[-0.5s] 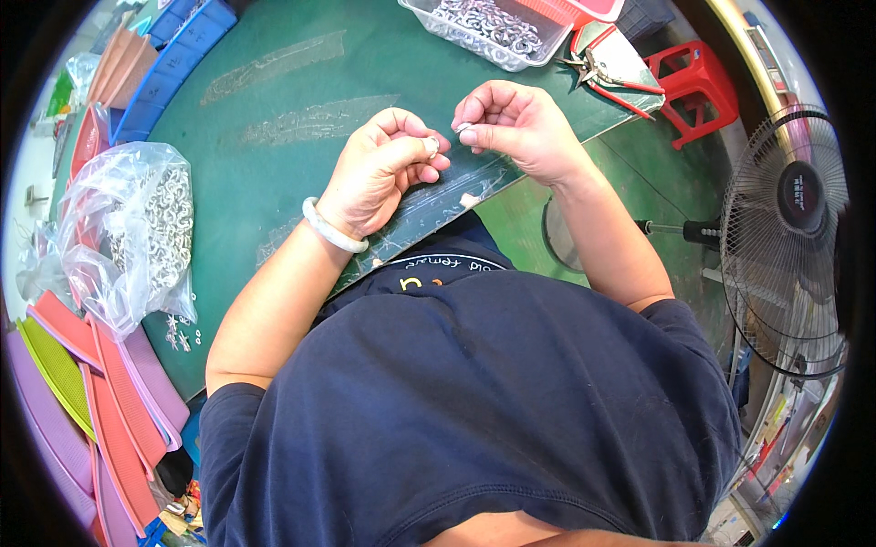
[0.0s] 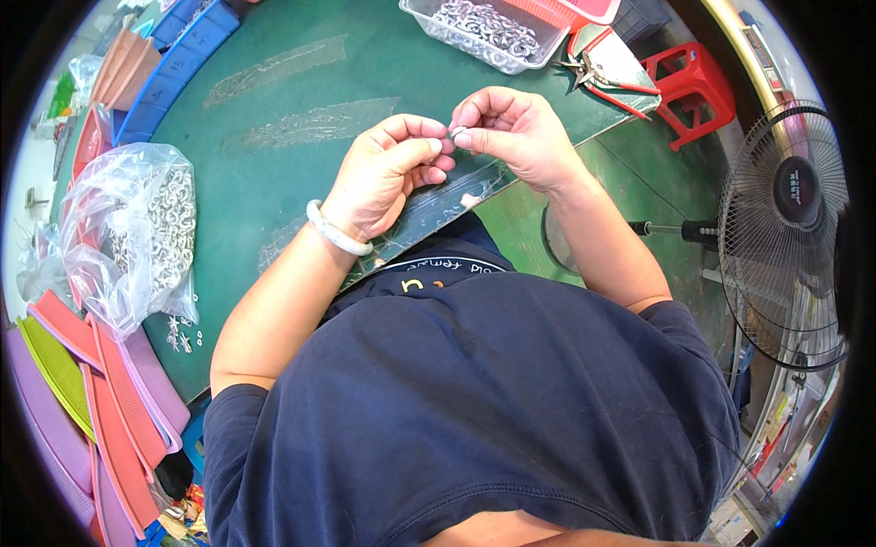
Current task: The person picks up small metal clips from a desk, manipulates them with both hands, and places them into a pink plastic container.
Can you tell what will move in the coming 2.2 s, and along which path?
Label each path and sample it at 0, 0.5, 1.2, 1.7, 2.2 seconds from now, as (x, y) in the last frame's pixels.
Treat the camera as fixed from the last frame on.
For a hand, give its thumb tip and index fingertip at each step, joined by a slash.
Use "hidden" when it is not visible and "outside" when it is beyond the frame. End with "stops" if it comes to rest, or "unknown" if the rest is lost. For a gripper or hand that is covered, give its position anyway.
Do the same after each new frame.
small silver metal clips bunch: (432, 144) (432, 142) (444, 40) (463, 19) hidden
left hand: (435, 142)/(442, 130) (402, 113)/(447, 119) (426, 12)/(460, 21) outside outside
right hand: (461, 134)/(461, 124) (467, 112)/(464, 108) (506, 133)/(498, 126) stops

